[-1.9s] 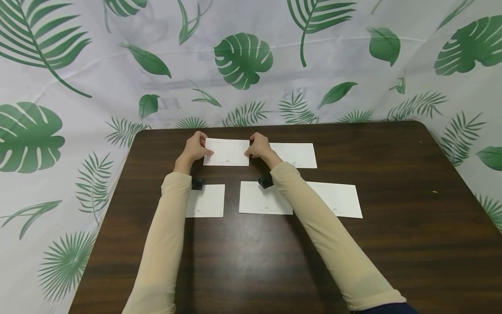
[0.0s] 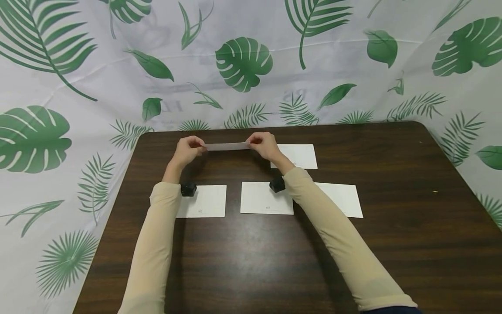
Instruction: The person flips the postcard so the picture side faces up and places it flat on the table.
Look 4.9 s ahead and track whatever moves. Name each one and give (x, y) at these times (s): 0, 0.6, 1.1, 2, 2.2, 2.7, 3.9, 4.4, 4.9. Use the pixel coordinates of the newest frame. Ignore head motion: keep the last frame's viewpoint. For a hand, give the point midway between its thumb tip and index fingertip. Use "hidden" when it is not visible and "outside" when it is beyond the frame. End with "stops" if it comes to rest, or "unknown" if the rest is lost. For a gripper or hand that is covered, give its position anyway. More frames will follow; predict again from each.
left hand: (208, 147) (208, 153) (209, 154) (211, 152) (211, 152) (213, 149) (257, 142) (273, 144) (274, 147)
right hand: (249, 144) (250, 152) (251, 154) (250, 157) (254, 157) (253, 151) (292, 140) (307, 142) (314, 148)

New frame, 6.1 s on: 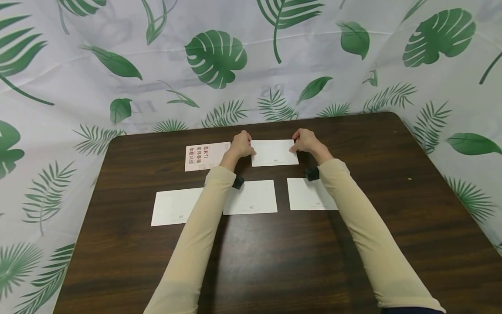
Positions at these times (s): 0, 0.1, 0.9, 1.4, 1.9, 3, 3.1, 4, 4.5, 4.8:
red postcard with white back: (275, 153) (275, 153) (273, 148) (273, 143) (274, 140) (274, 147) stops
right hand: (295, 145) (295, 145) (297, 144) (297, 136) (299, 135) (299, 144) (300, 143) (297, 146) (295, 149) (295, 150)

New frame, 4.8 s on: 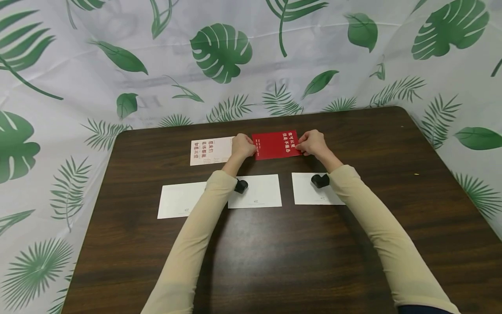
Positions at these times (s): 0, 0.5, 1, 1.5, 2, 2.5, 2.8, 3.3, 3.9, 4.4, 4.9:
left hand: (256, 148) (255, 147) (256, 145) (236, 145) (215, 148) (194, 158) (179, 167) (162, 180) (164, 189) stops
right hand: (300, 145) (300, 147) (298, 140) (280, 140) (259, 146) (238, 157) (225, 165) (212, 177) (212, 182) stops

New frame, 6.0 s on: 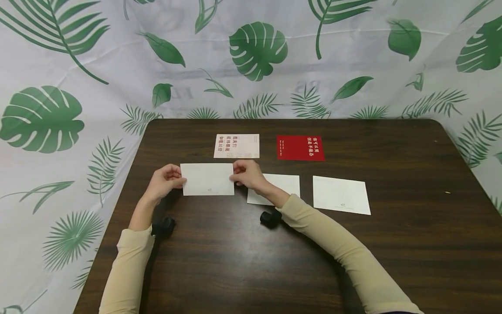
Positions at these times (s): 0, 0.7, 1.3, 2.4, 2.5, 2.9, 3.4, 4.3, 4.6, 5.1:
left hand: (187, 177) (185, 177) (182, 177) (183, 182) (184, 183) (184, 183) (186, 185) (195, 178) (212, 174) (238, 173)
right hand: (233, 176) (233, 175) (229, 175) (231, 188) (231, 189) (231, 190) (230, 191) (240, 180) (255, 175) (276, 174)

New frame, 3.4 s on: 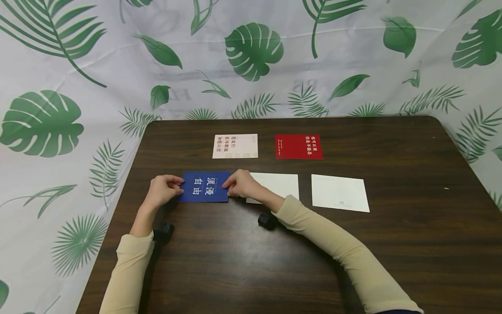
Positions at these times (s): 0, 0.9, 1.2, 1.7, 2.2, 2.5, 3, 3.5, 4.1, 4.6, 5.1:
left hand: (185, 186) (194, 179) (210, 175) (236, 173) (253, 174) (254, 176) (254, 179) (254, 180) (255, 179) (254, 179) (251, 174)
right hand: (229, 191) (239, 179) (253, 174) (274, 173) (294, 173) (299, 176) (299, 180) (299, 182) (299, 181) (298, 178) (299, 171)

